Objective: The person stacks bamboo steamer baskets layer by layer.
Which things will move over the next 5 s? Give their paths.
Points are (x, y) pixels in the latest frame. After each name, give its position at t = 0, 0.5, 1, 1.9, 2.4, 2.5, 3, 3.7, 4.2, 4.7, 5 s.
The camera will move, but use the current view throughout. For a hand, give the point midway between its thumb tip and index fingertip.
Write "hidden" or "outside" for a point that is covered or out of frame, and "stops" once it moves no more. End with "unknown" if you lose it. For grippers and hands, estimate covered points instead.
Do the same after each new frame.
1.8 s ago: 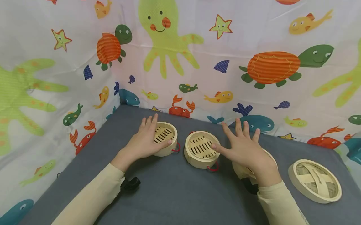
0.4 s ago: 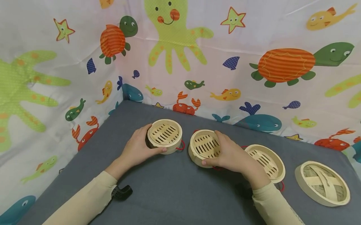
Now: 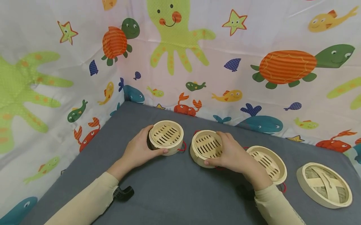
round bamboo steamer basket with red loop: (206, 149) (208, 147) (206, 136) (184, 127) (175, 128) (174, 128) (168, 128) stops
right hand: (211, 145) (213, 143) (211, 132) (188, 122) (178, 123) (177, 123) (171, 124) (170, 125) (171, 122) (182, 120) (197, 123)

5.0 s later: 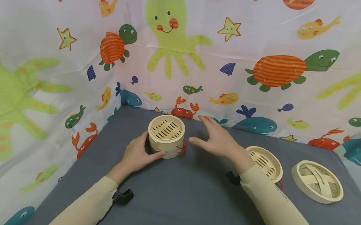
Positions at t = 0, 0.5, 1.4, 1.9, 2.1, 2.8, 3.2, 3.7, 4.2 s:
round bamboo steamer basket with red loop: (263, 165) (263, 165) (263, 165) (257, 166) (258, 166) (256, 165) (250, 156) (237, 147) (221, 139)
right hand: (195, 126) (219, 131) (247, 149) (258, 157) (261, 159) (260, 158) (254, 148) (241, 138) (225, 132)

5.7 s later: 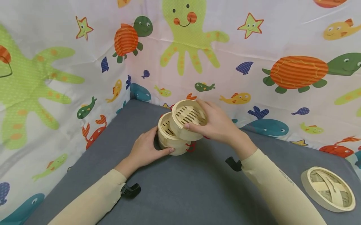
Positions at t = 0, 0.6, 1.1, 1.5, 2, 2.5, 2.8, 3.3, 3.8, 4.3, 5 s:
round bamboo steamer basket with red loop: (188, 119) (179, 118) stops
right hand: (192, 111) (183, 110) (178, 112) (178, 112) (178, 112) (179, 111) (184, 110) (203, 113) (221, 120) (238, 127) (253, 139)

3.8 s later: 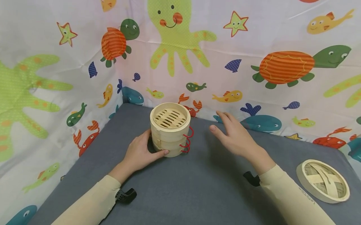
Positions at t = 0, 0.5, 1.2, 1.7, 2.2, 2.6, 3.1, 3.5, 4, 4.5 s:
right hand: (214, 118) (231, 125) (246, 136) (262, 143) (276, 152) (291, 158) (308, 167) (315, 175) stops

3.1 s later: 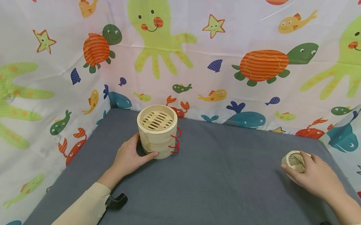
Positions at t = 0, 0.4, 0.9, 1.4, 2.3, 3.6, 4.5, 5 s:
woven bamboo steamer lid: (301, 166) (302, 168) (302, 168) (301, 167) (280, 157) (241, 140) (221, 131) (209, 124)
right hand: (292, 158) (299, 165) (299, 165) (299, 163) (280, 154) (239, 139) (221, 130) (210, 125)

